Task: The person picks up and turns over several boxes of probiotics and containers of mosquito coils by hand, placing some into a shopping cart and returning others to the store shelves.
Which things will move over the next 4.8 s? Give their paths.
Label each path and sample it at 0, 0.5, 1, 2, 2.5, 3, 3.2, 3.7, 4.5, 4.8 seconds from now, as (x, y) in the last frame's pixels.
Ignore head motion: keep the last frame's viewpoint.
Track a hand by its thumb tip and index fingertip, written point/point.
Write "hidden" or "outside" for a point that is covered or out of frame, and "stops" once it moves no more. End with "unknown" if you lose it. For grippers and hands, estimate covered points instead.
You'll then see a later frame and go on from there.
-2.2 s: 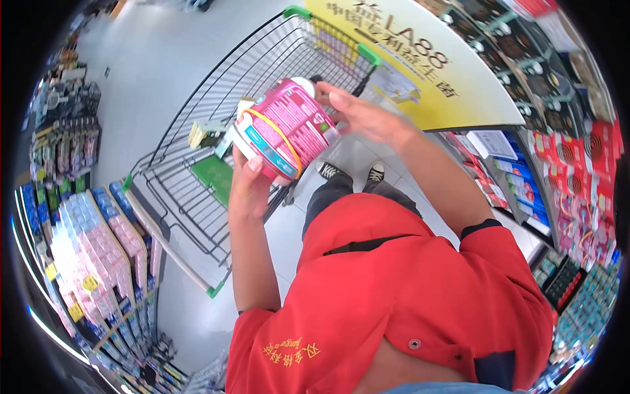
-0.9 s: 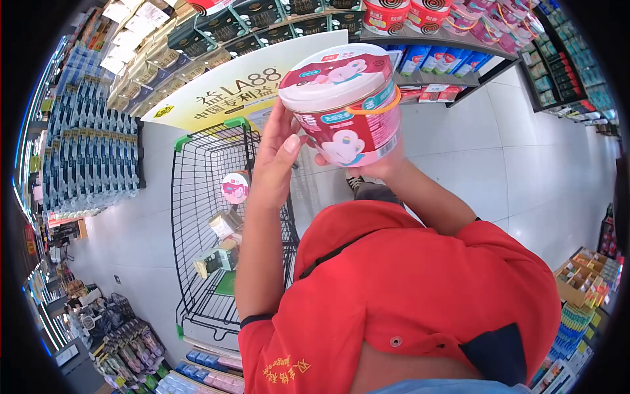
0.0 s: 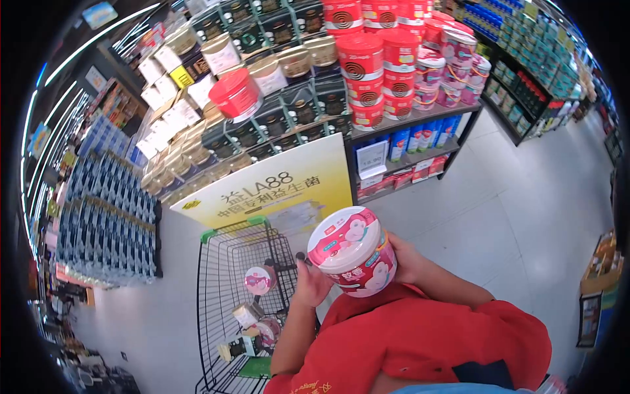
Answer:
pink mosquito coil tub with orange handle: (352, 251) (325, 241) (323, 222) (271, 197) (206, 174) (189, 125) (196, 120) stops
left hand: (297, 264)/(330, 242) (285, 253)/(306, 234) (291, 238)/(305, 220) (241, 218)/(254, 200) (178, 194)/(190, 181) (166, 123)/(175, 123) (175, 115)/(184, 115) (183, 123)/(190, 125) (210, 132)/(195, 126) (210, 130)/(191, 124)
right hand: (379, 228)/(355, 240) (354, 192)/(350, 179) (431, 65)/outside (291, 112)/(240, 58) (269, 180)/(254, 137) (274, 137)/(260, 96) (292, 139)/(274, 104) unknown

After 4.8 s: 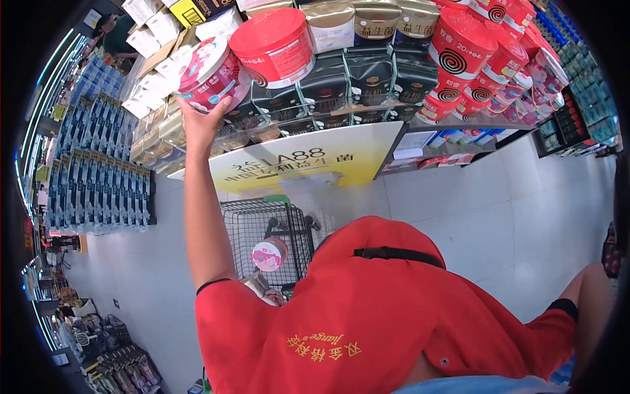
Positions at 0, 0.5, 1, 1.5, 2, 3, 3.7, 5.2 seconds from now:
left hand: (228, 97)/(198, 84) (282, 348)/(243, 304) (350, 377)/(419, 393) (350, 364)/(386, 383) outside outside unknown

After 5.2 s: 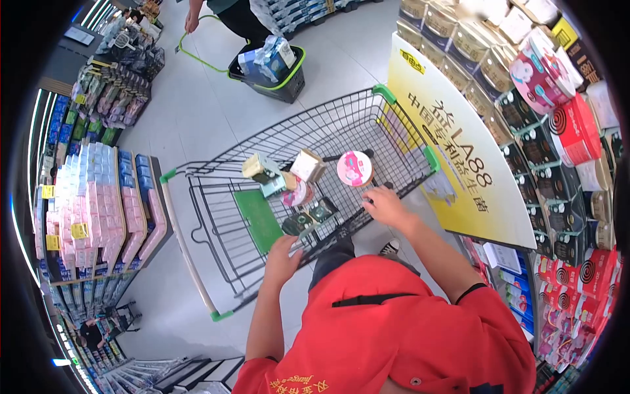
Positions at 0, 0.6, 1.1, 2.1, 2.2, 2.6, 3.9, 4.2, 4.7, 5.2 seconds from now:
dark green and cream pack: (260, 168) (255, 161) (266, 156) (476, 279) (484, 284) (504, 294) (502, 183) (518, 168) (496, 14) (508, 29)
left hand: (299, 251)/(295, 239) (268, 160)/(245, 167) (252, 164)/(263, 160) (456, 279)/(460, 255) (470, 285)/(474, 264) (468, 301)/(483, 320) (476, 205)/(483, 163) (498, 196)/(503, 129) (507, 31)/outside (511, 47)/(506, 19)
right hand: (364, 204)/(366, 197) (369, 193)/(373, 195) (364, 187)/(370, 189) (509, 283)/(502, 251) (515, 289)/(508, 260) (520, 311)/(514, 278) (512, 193)/(528, 171) (514, 185)/(536, 175) (508, 253)/(505, 246) (509, 269)/(503, 263)

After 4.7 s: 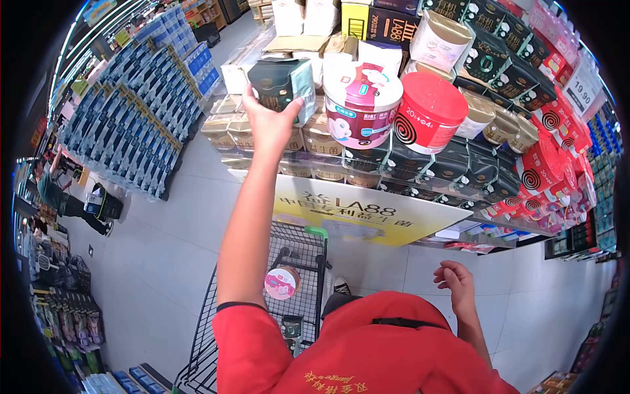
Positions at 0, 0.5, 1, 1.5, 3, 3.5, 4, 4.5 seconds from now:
dark green and cream pack: (281, 87) (303, 84) (308, 92) stops
gold and purple probiotic pack: (255, 310) (255, 310) (255, 310) (255, 310) (255, 310) (233, 290) (237, 296) (233, 331)
left hand: (299, 101)/(250, 86) (315, 106)/(294, 79) (297, 111)/(263, 87) (307, 288)/(289, 279) (253, 335)/(243, 331) (239, 296)/(217, 286) (226, 298)/(224, 293) (201, 342)/(214, 316)
right hand: (446, 270)/(441, 264) (459, 270)/(452, 269) (445, 265)/(438, 264) (422, 259)/(417, 260) (298, 291)/(305, 289) (294, 302)/(301, 300) (291, 304)/(299, 302) (271, 296)/(272, 296)

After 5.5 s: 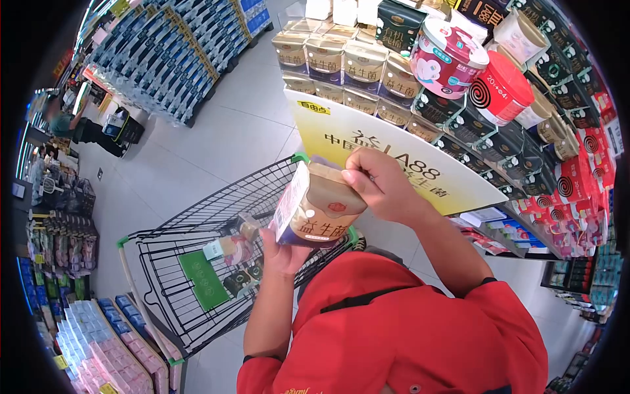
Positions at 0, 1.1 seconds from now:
gold and purple probiotic pack: (317, 206) outside
left hand: (264, 227)/(298, 192) (263, 248)/(269, 231)
right hand: (345, 178)/(350, 178) outside

